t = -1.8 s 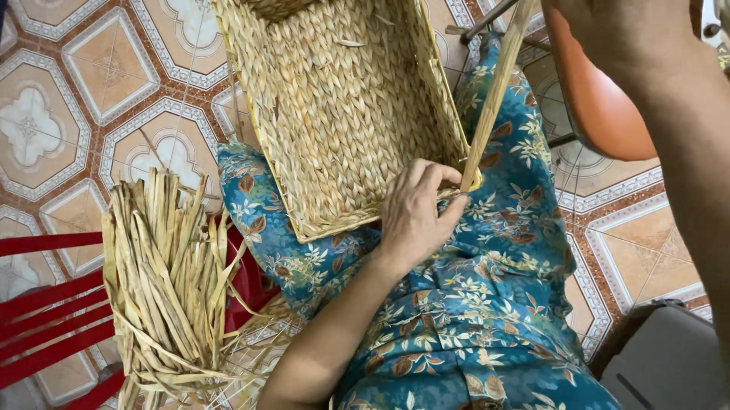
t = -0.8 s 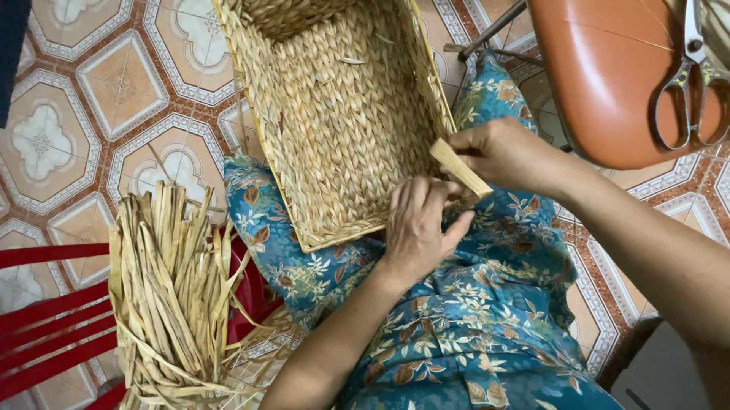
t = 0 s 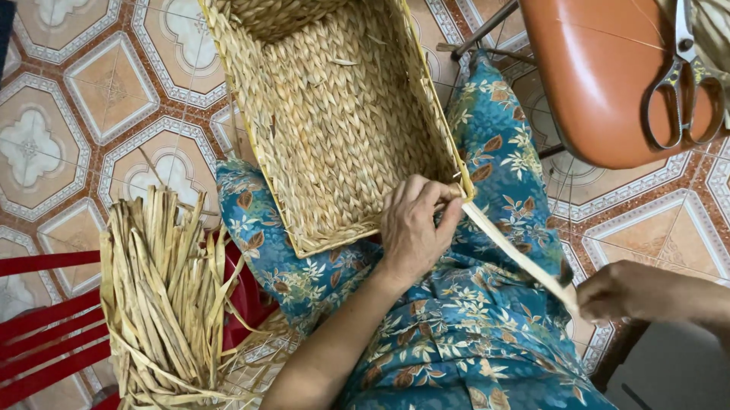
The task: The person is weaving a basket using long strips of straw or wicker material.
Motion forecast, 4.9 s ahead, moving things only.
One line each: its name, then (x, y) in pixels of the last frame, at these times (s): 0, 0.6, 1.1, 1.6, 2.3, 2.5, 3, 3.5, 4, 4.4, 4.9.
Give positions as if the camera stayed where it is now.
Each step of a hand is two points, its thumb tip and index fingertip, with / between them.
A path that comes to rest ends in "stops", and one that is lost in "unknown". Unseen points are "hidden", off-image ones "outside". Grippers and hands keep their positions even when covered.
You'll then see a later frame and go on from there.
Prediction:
flat straw weaving strip: (522, 260) (555, 225) (539, 116) (577, 131) (539, 114) (540, 115) (549, 138) (476, 158) (454, 178) (437, 160) (526, 244)
left hand: (461, 200)/(447, 197) (460, 203)/(453, 198) (452, 208)/(452, 194) (440, 200)/(447, 190) (466, 203)/(450, 192) (466, 205)/(451, 194) (461, 201)/(451, 193) (454, 206)/(442, 193) (465, 202)/(447, 188) stops
right hand: (576, 306)/(579, 309) (579, 222)/(562, 243) (589, 111)/(566, 86) (632, 107)/(605, 124) (596, 44)/(579, 43) (591, 70)/(581, 66) (532, 92)/(521, 99) (450, 150)/(449, 156) (462, 171)/(451, 158) (483, 215)/(484, 230) (531, 228)/(518, 205)

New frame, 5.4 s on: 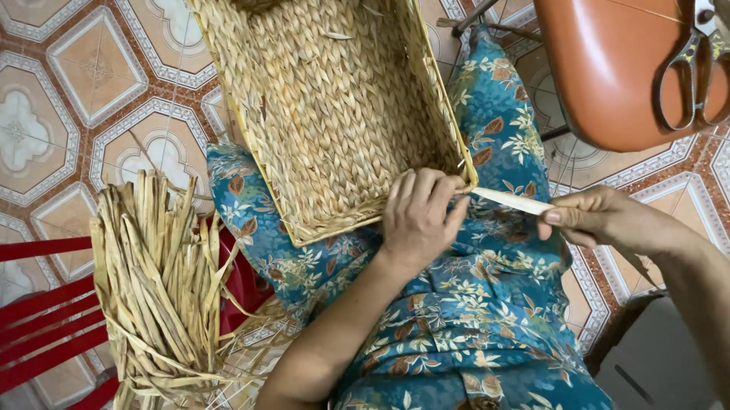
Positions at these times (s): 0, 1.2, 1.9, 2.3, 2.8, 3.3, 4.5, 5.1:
rectangular woven basket: (331, 105) (321, 87) (363, 73) (347, 72) (345, 74) (288, 116) (320, 93) (323, 99)
flat straw weaving strip: (553, 213) (484, 213) (484, 213) (343, 261) (374, 259) (351, 238) (351, 315) (315, 124)
left hand: (467, 195)/(456, 182) (292, 185)/(299, 184) (234, 153)/(247, 154) (238, 182)/(221, 175) (278, 201)/(225, 176) (224, 259)/(196, 243) (271, 252)/(247, 238) (265, 241)/(266, 234)
right hand: (546, 216)/(545, 236) (399, 79)/(394, 29) (376, 205)/(387, 156) (340, 289)/(337, 267) (373, 281)/(367, 267) (365, 260)/(345, 241) (317, 339)/(304, 325) (299, 157)/(306, 135)

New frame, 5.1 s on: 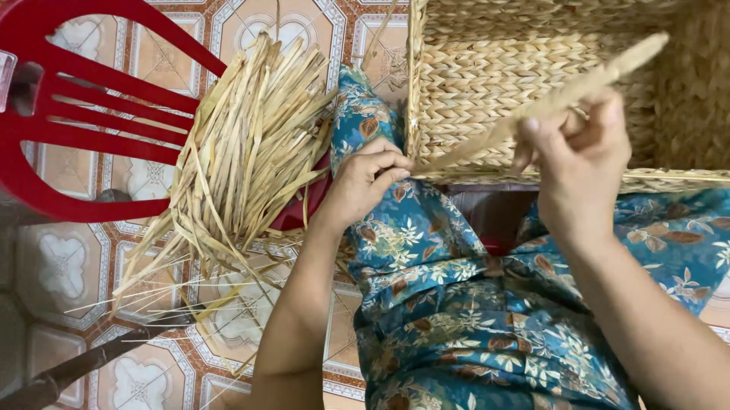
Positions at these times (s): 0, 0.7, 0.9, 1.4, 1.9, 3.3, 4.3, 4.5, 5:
flat straw weaving strip: (542, 107) (466, 100) (441, 114) (437, 114) (413, 124) (426, 255) (445, 84) (443, 88) (429, 112)
left hand: (405, 174)/(413, 168) (413, 182)/(415, 164) (418, 178)/(407, 166) (419, 178)/(407, 159) (408, 184)/(394, 160) (404, 179)/(407, 167) (423, 179)/(414, 167) (421, 172)/(414, 167) (429, 178)/(415, 166)
right hand: (531, 123)/(552, 109) (487, 91)/(481, 61) (455, 96)/(448, 98) (447, 88)/(442, 107) (423, 109)/(425, 123) (430, 236)/(409, 223) (459, 61)/(435, 28) (452, 92)/(432, 75) (434, 97)/(436, 114)

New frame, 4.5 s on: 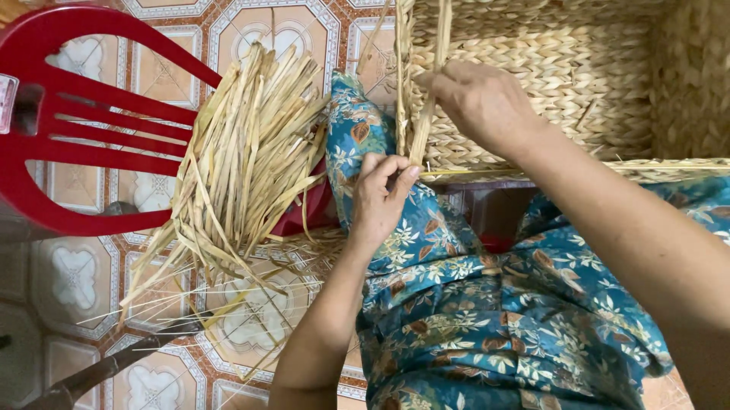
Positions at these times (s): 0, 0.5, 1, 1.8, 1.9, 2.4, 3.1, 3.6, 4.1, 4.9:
flat straw weaving strip: (433, 85) (422, 110) (416, 124) (420, 141) (422, 142) (427, 240) (473, 241) (409, 98) (432, 119) (428, 125)
left hand: (417, 171)/(410, 166) (425, 176)/(410, 165) (422, 176)/(399, 156) (415, 170)/(410, 165) (414, 170)/(411, 166) (414, 169)/(408, 167) (414, 181)/(417, 164) (419, 168)/(412, 166) (434, 184)/(414, 161) (432, 179)/(407, 168)
right hand: (443, 89)/(421, 73) (426, 95)/(428, 111) (421, 104)/(418, 117) (442, 164)/(442, 144) (437, 188)/(431, 170) (447, 257)/(440, 250) (465, 225)/(463, 251) (440, 128)/(397, 119) (438, 95)/(440, 109) (433, 110)/(433, 120)

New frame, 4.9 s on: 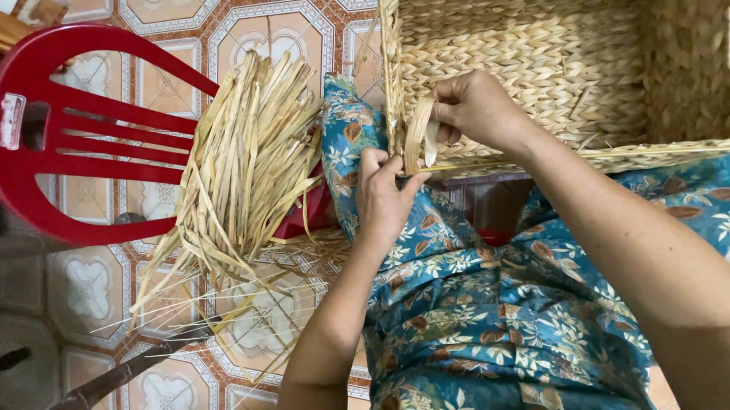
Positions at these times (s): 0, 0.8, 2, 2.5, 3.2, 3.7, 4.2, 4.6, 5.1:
flat straw weaving strip: (421, 123) (418, 132) (431, 210) (469, 221) (453, 140) (430, 130) (431, 135) (429, 138) (425, 143)
left hand: (428, 177)/(403, 166) (415, 170)/(407, 167) (411, 162)/(406, 163) (411, 166)/(407, 163) (422, 177)/(421, 174) (425, 175)/(420, 165) (432, 179)/(419, 166) (426, 180)/(412, 159) (428, 178)/(416, 165)
right hand: (426, 108)/(426, 118) (424, 143)/(423, 141) (445, 246)/(442, 254) (456, 204)/(456, 223) (454, 126)/(432, 139) (438, 112)/(432, 104) (437, 119)/(433, 126) (436, 126)/(433, 131) (435, 136)/(433, 142)

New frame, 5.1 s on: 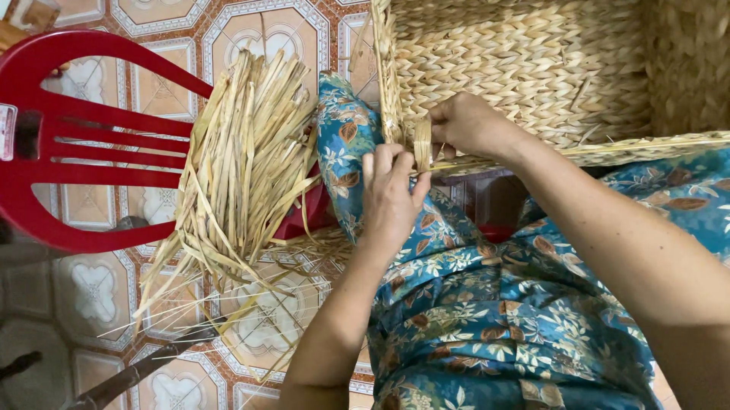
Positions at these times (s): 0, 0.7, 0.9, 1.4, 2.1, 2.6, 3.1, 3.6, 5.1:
flat straw weaving strip: (422, 141) (425, 155) (422, 155) (425, 154) (432, 215) (465, 218) (433, 183) (425, 141) (441, 160)
left hand: (425, 176)/(412, 164) (426, 164)/(416, 163) (421, 162)/(413, 163) (421, 162)/(412, 165) (425, 163)/(412, 150) (422, 175)/(430, 165) (429, 182)/(429, 166) (428, 166)/(419, 165) (427, 164)/(418, 138)
right hand: (432, 133)/(430, 140) (437, 189)/(433, 193) (431, 178)/(423, 189) (432, 180)/(426, 186) (449, 256)/(443, 259) (454, 209)/(454, 229) (443, 176)/(426, 192) (436, 123)/(420, 113) (452, 189)/(459, 188)

